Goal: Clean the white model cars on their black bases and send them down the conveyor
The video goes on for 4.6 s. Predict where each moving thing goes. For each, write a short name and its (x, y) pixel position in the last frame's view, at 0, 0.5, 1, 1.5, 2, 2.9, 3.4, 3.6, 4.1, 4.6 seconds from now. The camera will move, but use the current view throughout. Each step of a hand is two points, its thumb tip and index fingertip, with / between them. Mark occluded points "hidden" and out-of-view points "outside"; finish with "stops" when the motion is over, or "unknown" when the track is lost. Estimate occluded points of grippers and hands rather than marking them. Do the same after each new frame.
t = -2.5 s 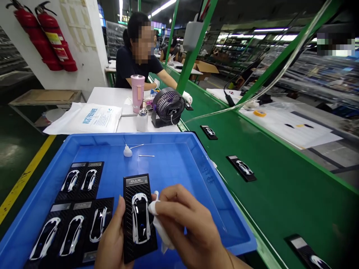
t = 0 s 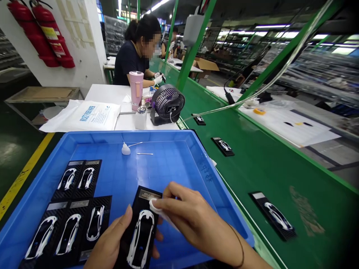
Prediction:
white model car on black base: (140, 235) (135, 240) (130, 246) (134, 217) (129, 210) (125, 214) (127, 206) (125, 202) stops
white cleaning cloth: (159, 210) (160, 210) (166, 222) (157, 221) (163, 228) (133, 233) (142, 219) (147, 214) stops
right hand: (165, 209)/(149, 200) (171, 211)/(149, 214) (174, 217)/(152, 225) (166, 214)/(151, 199) (170, 221)/(154, 212) (141, 241)/(131, 237) (152, 230)/(138, 219) (155, 222)/(141, 206) stops

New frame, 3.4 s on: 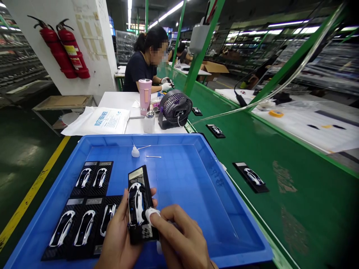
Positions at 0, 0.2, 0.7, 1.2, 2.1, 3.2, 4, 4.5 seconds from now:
white model car on black base: (139, 205) (137, 200) (136, 200) (136, 200) (135, 198) (101, 191) (130, 196) (130, 196)
white cleaning cloth: (153, 219) (157, 215) (158, 217) (158, 217) (164, 224) (173, 197) stops
small translucent squeeze bottle: (135, 152) (135, 152) (135, 152) (135, 152) (135, 152) (155, 184) (192, 213) (192, 212)
left hand: (136, 192)/(150, 190) (127, 190)/(143, 182) (124, 192)/(139, 184) (125, 191)/(138, 181) (125, 188)/(139, 180) (86, 189)/(99, 173) (117, 191)/(130, 179) (118, 190)/(131, 178)
right hand: (164, 228)/(151, 215) (166, 221)/(153, 204) (167, 223)/(153, 207) (167, 221)/(154, 205) (175, 221)/(164, 206) (155, 185)/(151, 170) (199, 212)/(185, 205) (197, 213)/(184, 206)

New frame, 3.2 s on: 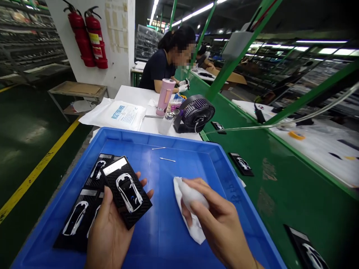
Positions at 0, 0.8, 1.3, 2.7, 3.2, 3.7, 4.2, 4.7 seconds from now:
white model car on black base: (128, 192) (157, 202) (157, 202) (155, 200) (155, 205) (151, 204) (153, 207) (149, 199)
white cleaning cloth: (187, 214) (187, 214) (187, 214) (187, 214) (187, 214) (187, 214) (187, 214) (196, 214)
small translucent squeeze bottle: (192, 197) (242, 240) (240, 239) (248, 243) (232, 231) (224, 215) (198, 174) (201, 173)
left hand: (115, 187)/(126, 172) (145, 195)/(157, 183) (146, 194)/(157, 183) (144, 192)/(155, 180) (142, 199)/(154, 198) (141, 205)/(159, 197) (139, 200)/(152, 196) (137, 195)/(147, 190)
right hand: (190, 197)/(183, 179) (247, 240)/(228, 227) (244, 240)/(224, 227) (245, 243)/(235, 230) (222, 233)/(225, 215) (218, 219)/(217, 203) (196, 174)/(197, 171) (196, 199)/(193, 194)

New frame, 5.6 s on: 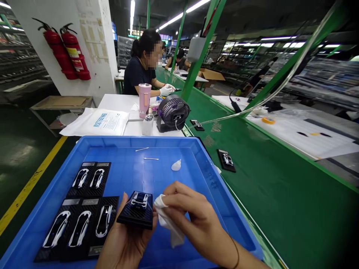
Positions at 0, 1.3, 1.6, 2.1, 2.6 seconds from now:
white model car on black base: (138, 207) (131, 197) (130, 196) (129, 196) (146, 202)
white cleaning cloth: (168, 219) (152, 216) (159, 222) (166, 210) (177, 193)
left hand: (133, 199)/(144, 199) (121, 194)/(134, 184) (120, 193)/(133, 183) (117, 192)/(131, 183) (132, 195)/(142, 185)
right hand: (167, 207)/(159, 205) (162, 222)/(150, 205) (168, 224)/(155, 212) (176, 213)/(166, 201) (167, 214)/(157, 208)

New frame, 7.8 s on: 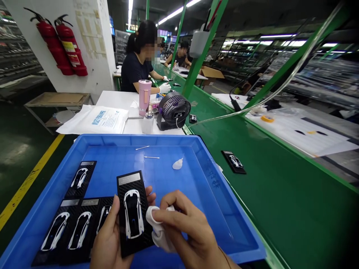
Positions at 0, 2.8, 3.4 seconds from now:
white cleaning cloth: (159, 227) (179, 204) (153, 208)
right hand: (164, 226)/(149, 218) (186, 208)/(168, 209) (154, 220)/(139, 205)

